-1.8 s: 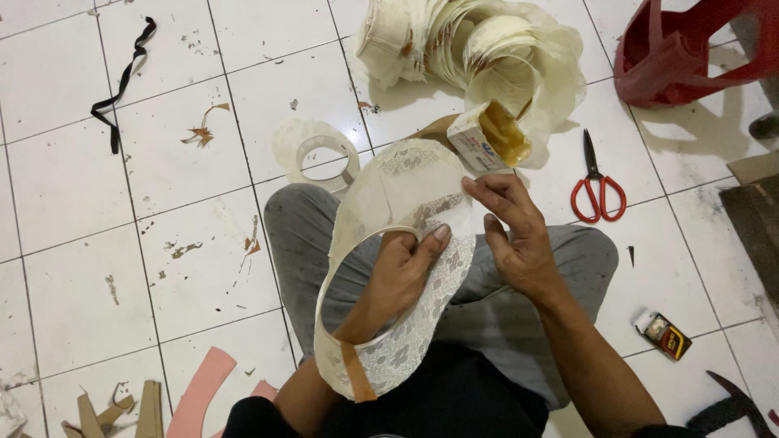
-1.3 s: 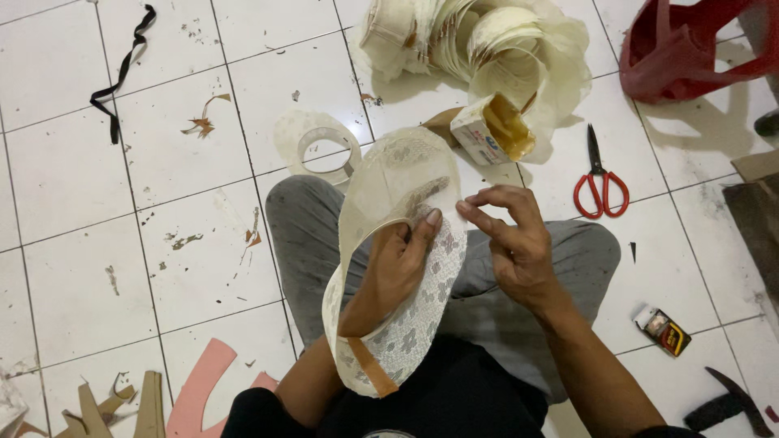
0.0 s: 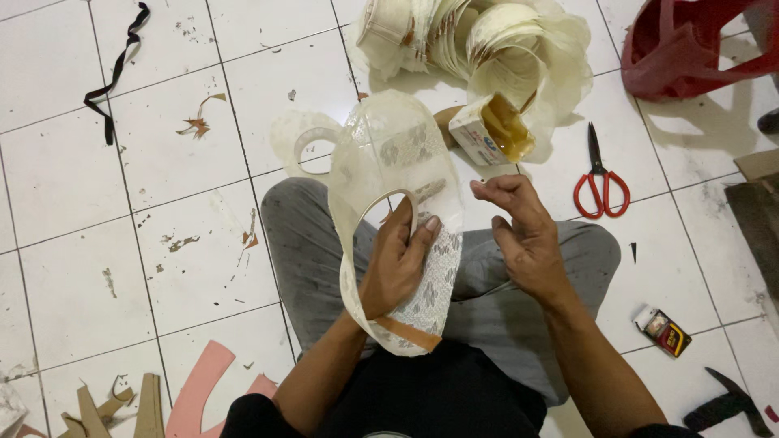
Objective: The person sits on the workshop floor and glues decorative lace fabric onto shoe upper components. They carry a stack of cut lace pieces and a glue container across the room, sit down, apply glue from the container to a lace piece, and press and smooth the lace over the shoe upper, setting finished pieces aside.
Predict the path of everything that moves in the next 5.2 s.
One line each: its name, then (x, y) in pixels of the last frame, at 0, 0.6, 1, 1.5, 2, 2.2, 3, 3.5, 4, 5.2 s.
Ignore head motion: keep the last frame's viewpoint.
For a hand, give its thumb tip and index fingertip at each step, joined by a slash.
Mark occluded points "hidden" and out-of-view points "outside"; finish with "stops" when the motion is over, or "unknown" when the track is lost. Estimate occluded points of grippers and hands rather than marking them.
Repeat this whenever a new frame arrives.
cream lace shoe upper: (396, 219) (402, 218) (397, 208) (383, 203) (316, 185) (172, 183) (175, 206) stops
cream lace shoe upper: (304, 142) (304, 142) (304, 142) (304, 142) (304, 142) (304, 142) (298, 144) (336, 125) (409, 243) (399, 201)
left hand: (432, 219)/(438, 195) (423, 209)/(425, 207) (412, 199)/(414, 189) (388, 185)/(389, 176) (327, 181)/(315, 159) (231, 166)/(219, 144) (321, 126)/(309, 114) (355, 139)/(356, 151) (439, 232)/(433, 217) (405, 211)/(411, 194)
right hand: (499, 224)/(475, 186) (489, 249)/(451, 212) (479, 246)/(442, 223) (478, 255)/(438, 260) (483, 250)/(448, 247) (520, 214)/(503, 191) (490, 208)/(479, 184) (493, 222)/(486, 196) (459, 227)/(506, 167) (527, 208)/(498, 187)

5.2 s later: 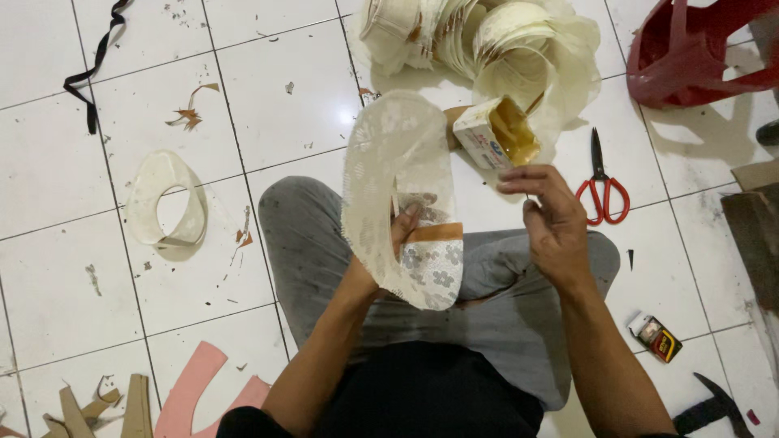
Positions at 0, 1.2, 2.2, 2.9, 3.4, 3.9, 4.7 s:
cream lace shoe upper: (402, 201) (390, 210) (406, 283) (428, 255) (414, 252) (426, 230) (399, 228)
left hand: (409, 212)/(415, 195) (406, 197)/(410, 191) (413, 220)/(410, 207) (436, 200)/(442, 194) (411, 193)/(415, 182) (421, 205)/(401, 162) (420, 210)/(431, 208)
right hand: (534, 213)/(505, 191) (508, 242)/(462, 229) (530, 163)/(505, 131) (512, 228)/(479, 196) (506, 239)/(471, 220) (470, 244)/(481, 181) (533, 166)/(510, 158)

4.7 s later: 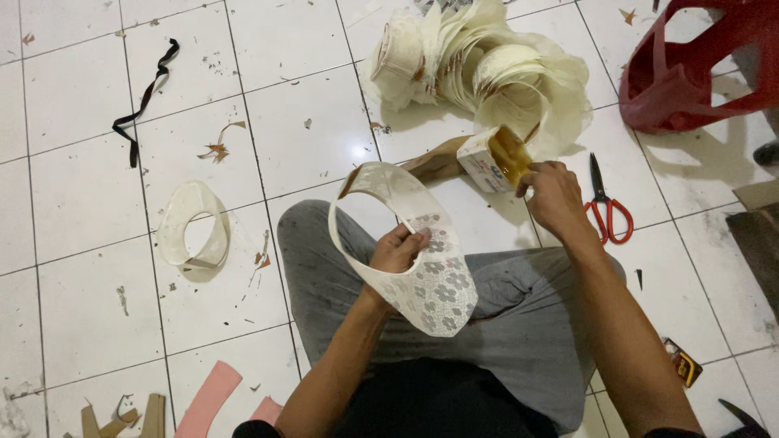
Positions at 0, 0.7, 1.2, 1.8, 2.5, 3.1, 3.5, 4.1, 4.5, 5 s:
cream lace shoe upper: (408, 249) (402, 250) (385, 247) (367, 252) (393, 239) (380, 238) (369, 242) (373, 286) (354, 269) (377, 272)
left hand: (427, 231)/(437, 230) (429, 226)/(443, 216) (408, 216)/(421, 204) (409, 239)/(411, 233) (429, 231)/(438, 229) (416, 224)/(429, 222) (402, 220)/(410, 213) (419, 257)/(420, 239) (392, 243)/(404, 229) (419, 242)/(431, 220)
right hand: (535, 191)/(512, 184) (509, 239)/(463, 221) (505, 240)/(464, 226) (544, 195)/(518, 164) (528, 222)/(495, 210) (588, 239)/(490, 235) (555, 259)/(478, 233) (529, 187)/(511, 158) (528, 187)/(515, 182) (509, 234)/(472, 218)

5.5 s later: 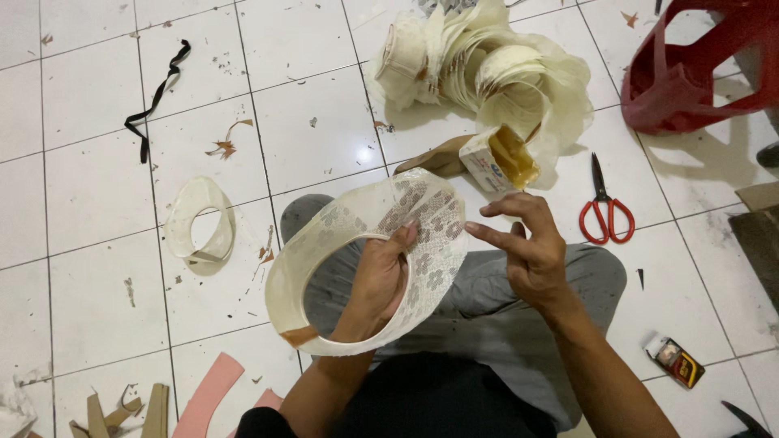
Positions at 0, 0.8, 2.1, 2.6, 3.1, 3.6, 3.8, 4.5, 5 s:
cream lace shoe upper: (370, 259) (373, 268) (415, 266) (415, 250) (404, 241) (396, 229) (394, 224) (396, 228) (396, 233)
left hand: (408, 225)/(417, 202) (416, 260)/(418, 246) (435, 224)/(445, 245) (440, 233)/(436, 234) (429, 218)/(419, 238) (415, 204)/(417, 215) (415, 202)/(417, 208) (415, 202)/(413, 220) (418, 208)/(418, 220)
right hand: (509, 230)/(471, 219) (529, 187)/(510, 164) (504, 248)/(468, 230) (506, 250)/(477, 216) (496, 263)/(459, 238) (490, 265)/(456, 248) (487, 257)/(448, 238) (498, 265)/(458, 240) (492, 263)/(454, 224)

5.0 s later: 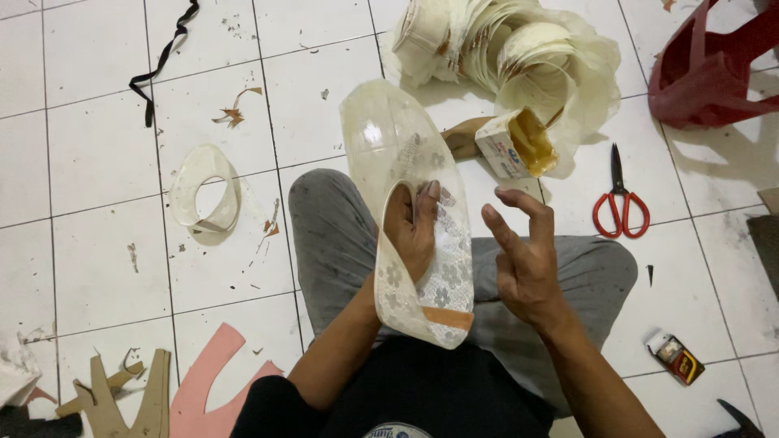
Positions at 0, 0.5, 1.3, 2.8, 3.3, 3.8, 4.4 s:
cream lace shoe upper: (204, 190) (204, 190) (204, 190) (204, 190) (207, 188) (149, 252) (157, 252)
cream lace shoe upper: (410, 213) (412, 216) (398, 215) (283, 175) (279, 166) (279, 166) (201, 197)
left hand: (435, 188)/(433, 200) (429, 186)/(427, 198) (459, 224)/(455, 188) (307, 211)/(274, 217) (247, 219)/(184, 240) (258, 228)/(197, 263) (247, 210)/(196, 243)
right hand: (506, 250)/(471, 207) (510, 239)/(466, 224) (526, 224)/(487, 183) (488, 212)/(481, 175) (495, 217)/(490, 181) (502, 212)/(498, 176) (511, 215)/(511, 181)

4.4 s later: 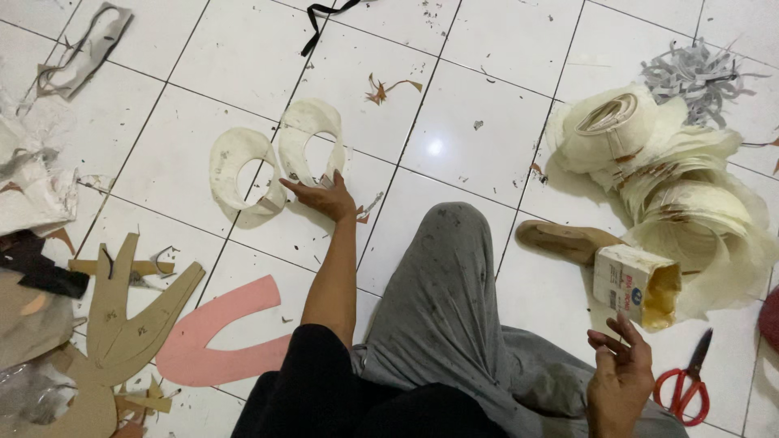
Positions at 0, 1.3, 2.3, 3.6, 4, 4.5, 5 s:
cream lace shoe upper: hidden hidden (515, 190) (508, 274) (520, 265) (583, 331) (584, 347)
small stack of lace uppers: (609, 129) (597, 129) (593, 172) stops
left hand: (338, 176)/(281, 181) (588, 157)/(580, 125) (516, 189)/(499, 202) (532, 302)/(545, 290) (522, 284)/(533, 271) (597, 317)/(606, 318) (588, 306)/(605, 305)
right hand: (605, 348)/(623, 318) (603, 399)/(629, 383) (619, 391)/(652, 373) (635, 327)/(630, 282) (671, 349)/(650, 327) (646, 385)/(645, 343) (655, 388)/(628, 361)

